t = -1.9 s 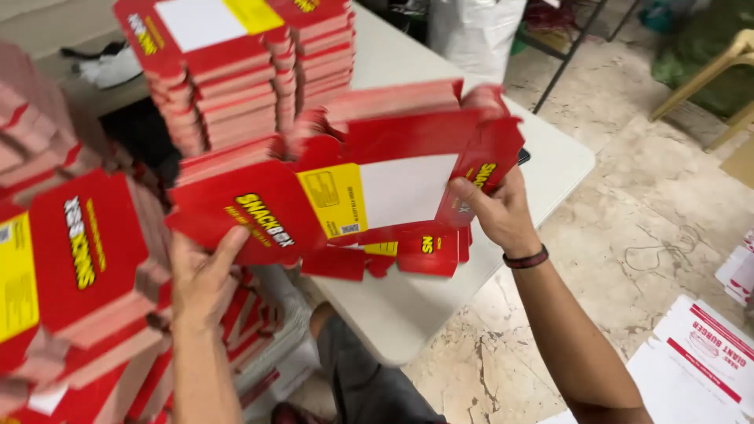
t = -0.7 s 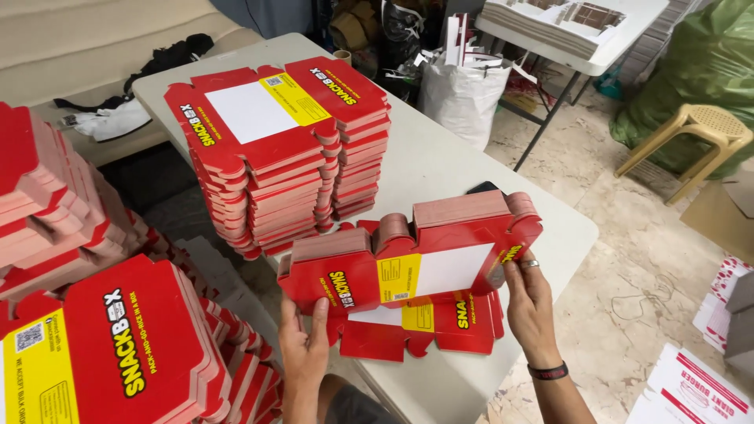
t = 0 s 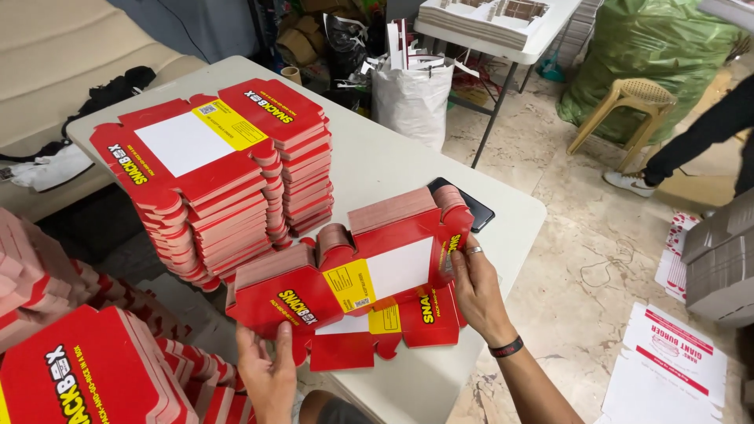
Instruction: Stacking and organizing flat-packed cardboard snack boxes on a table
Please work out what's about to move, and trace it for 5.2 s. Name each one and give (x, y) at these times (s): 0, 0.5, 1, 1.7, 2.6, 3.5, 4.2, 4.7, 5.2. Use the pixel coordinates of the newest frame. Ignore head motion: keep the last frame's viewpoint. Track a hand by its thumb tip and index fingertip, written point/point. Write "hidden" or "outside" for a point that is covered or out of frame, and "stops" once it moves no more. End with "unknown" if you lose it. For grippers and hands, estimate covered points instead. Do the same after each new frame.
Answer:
thick bundle of flat red snack boxes: (356, 271) (366, 262) (334, 275) outside outside outside stops
thin bundle of flat red snack boxes: (383, 325) (383, 325) (383, 325) (383, 325) (383, 325) (377, 291) (344, 384) (371, 282) (366, 299)
left hand: (282, 329)/(252, 309) (291, 319)/(259, 298) outside/(52, 399) outside outside (319, 332)/(279, 321) (309, 388)/(300, 400) (359, 286)/(360, 232) (289, 329)/(275, 306)
right hand: (454, 253)/(450, 229) (461, 249)/(454, 234) (452, 252)/(444, 246) (69, 351)/(86, 339) (32, 382)/(114, 373) (416, 241)/(431, 215) (432, 380)/(451, 401) (447, 256)/(442, 233) (435, 274)/(451, 255)

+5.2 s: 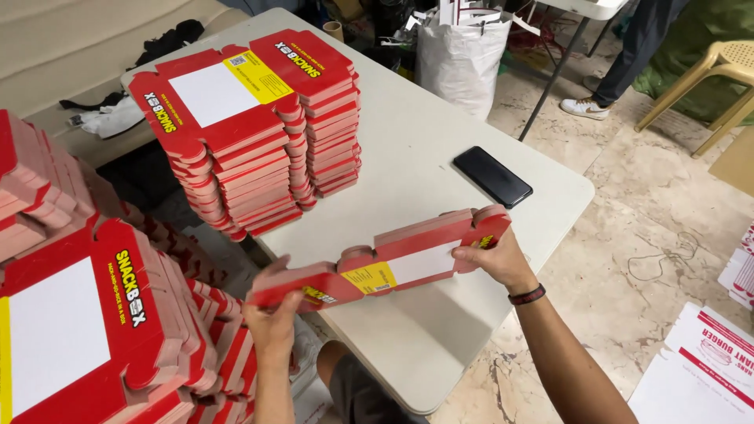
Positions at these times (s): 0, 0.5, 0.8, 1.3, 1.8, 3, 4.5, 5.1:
thin bundle of flat red snack boxes: (377, 269) (374, 270) outside outside outside outside outside outside
left hand: (297, 290)/(287, 266) (329, 339)/(322, 351) outside outside outside outside outside outside
right hand: (452, 251)/(473, 233) (447, 245)/(472, 286) (383, 387)/(356, 283) outside outside outside outside outside

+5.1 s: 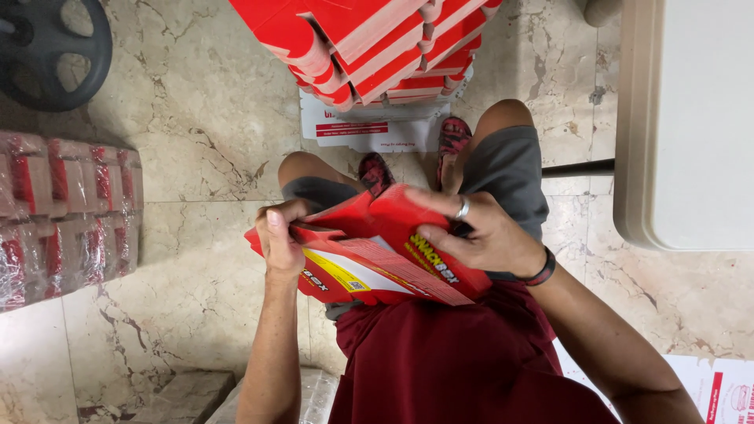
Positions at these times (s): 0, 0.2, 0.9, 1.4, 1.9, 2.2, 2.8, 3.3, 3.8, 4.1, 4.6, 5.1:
thin bundle of flat red snack boxes: (365, 259) (364, 260) (363, 258) (363, 256) (364, 258) (364, 256) (362, 255) (361, 257) (393, 235) (711, 210) outside outside
left hand: (268, 216)/(311, 236) (270, 215)/(314, 235) (271, 215)/(313, 236) (275, 216)/(314, 234) (272, 217)/(314, 235) (278, 216)/(315, 238) (279, 219)/(293, 239) (278, 222)/(294, 240) (357, 228)/(344, 238) outside/(677, 135) unknown
right hand: (420, 233)/(404, 192) (415, 246)/(389, 230) (407, 242)/(391, 196) (404, 267)/(389, 224) (406, 257)/(391, 223) (410, 222)/(384, 218) (399, 259)/(385, 216) (401, 229)/(391, 202) (576, 256)/(605, 174) outside outside outside

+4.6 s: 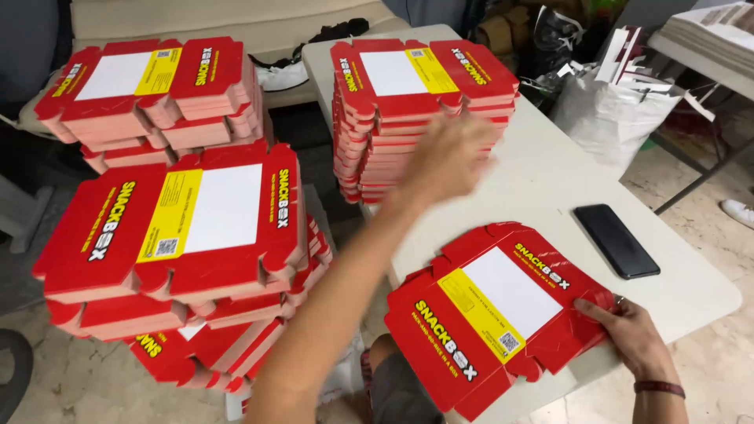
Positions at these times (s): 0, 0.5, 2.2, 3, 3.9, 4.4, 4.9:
thin bundle of flat red snack boxes: (495, 316) (497, 301) (519, 275) stops
single flat red snack box: (418, 71) (431, 67) (677, 322) (592, 364) (557, 381) (563, 379) (626, 318)
left hand: (496, 160)/(504, 135) (423, 113)/(410, 104) (603, 278)/(628, 221) (619, 404)/(644, 359) (577, 385)/(568, 330) (546, 381)/(537, 338) (527, 389)/(485, 322)
right hand: (578, 298)/(585, 303) (587, 294)/(602, 308) outside (701, 412)/(695, 400) (647, 422)/(635, 416) outside/(643, 421) outside/(562, 405)

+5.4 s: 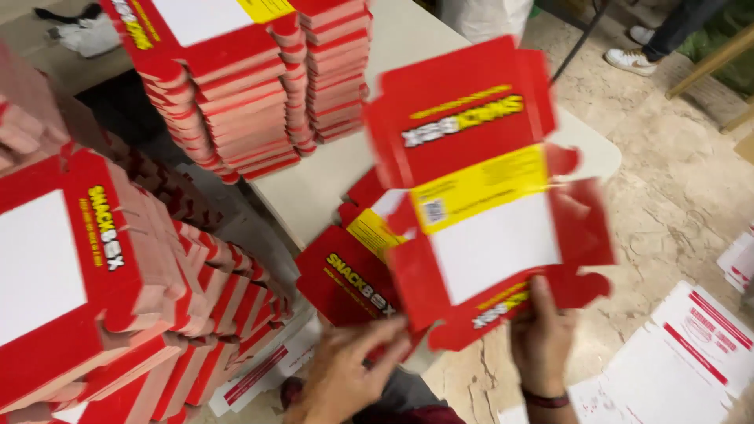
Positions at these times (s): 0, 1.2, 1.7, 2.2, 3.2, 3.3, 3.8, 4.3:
thin bundle of flat red snack boxes: (368, 236) (368, 236) (368, 236) (368, 236) (382, 276) (385, 244) (410, 210) (436, 213)
single flat red snack box: (485, 206) (490, 230) (563, 167) (608, 89) (404, 254) (411, 218) (415, 208) (425, 218)
left hand: (402, 341)/(403, 307) outside outside (456, 327)/(443, 267) (306, 296)/(289, 269) (293, 285)/(272, 236) (330, 233)/(287, 193) (330, 245)/(290, 210)
right hand: (539, 282)/(541, 270) (564, 273)/(561, 258) (603, 283)/(623, 262) (737, 172)/(750, 164) (464, 190)/(475, 183) (499, 175)/(501, 157) (515, 203)/(528, 172) (526, 215)/(529, 187)

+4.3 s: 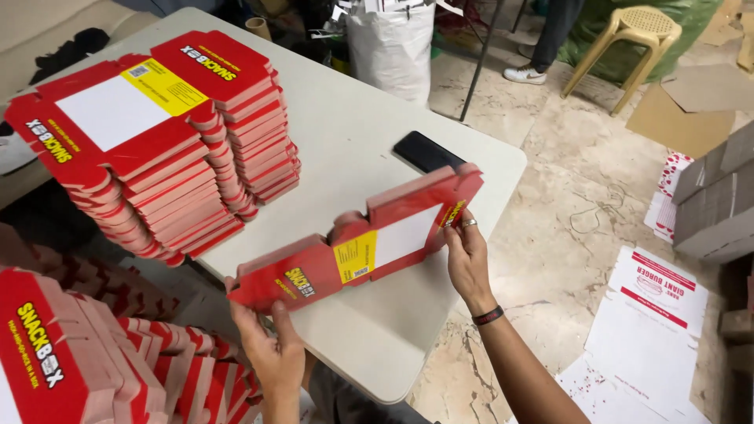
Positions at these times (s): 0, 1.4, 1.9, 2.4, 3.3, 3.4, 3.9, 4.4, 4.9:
thin bundle of flat red snack boxes: (359, 247) outside outside outside outside outside outside outside outside
single flat red snack box: (363, 253) outside outside outside outside outside outside outside outside
left hand: (279, 303)/(232, 280) outside outside outside outside outside outside outside outside
right hand: (450, 227)/(446, 203) (114, 318)/(123, 297) outside/(50, 338) outside/(110, 411) outside outside outside outside/(123, 410) (237, 67)/(256, 77)

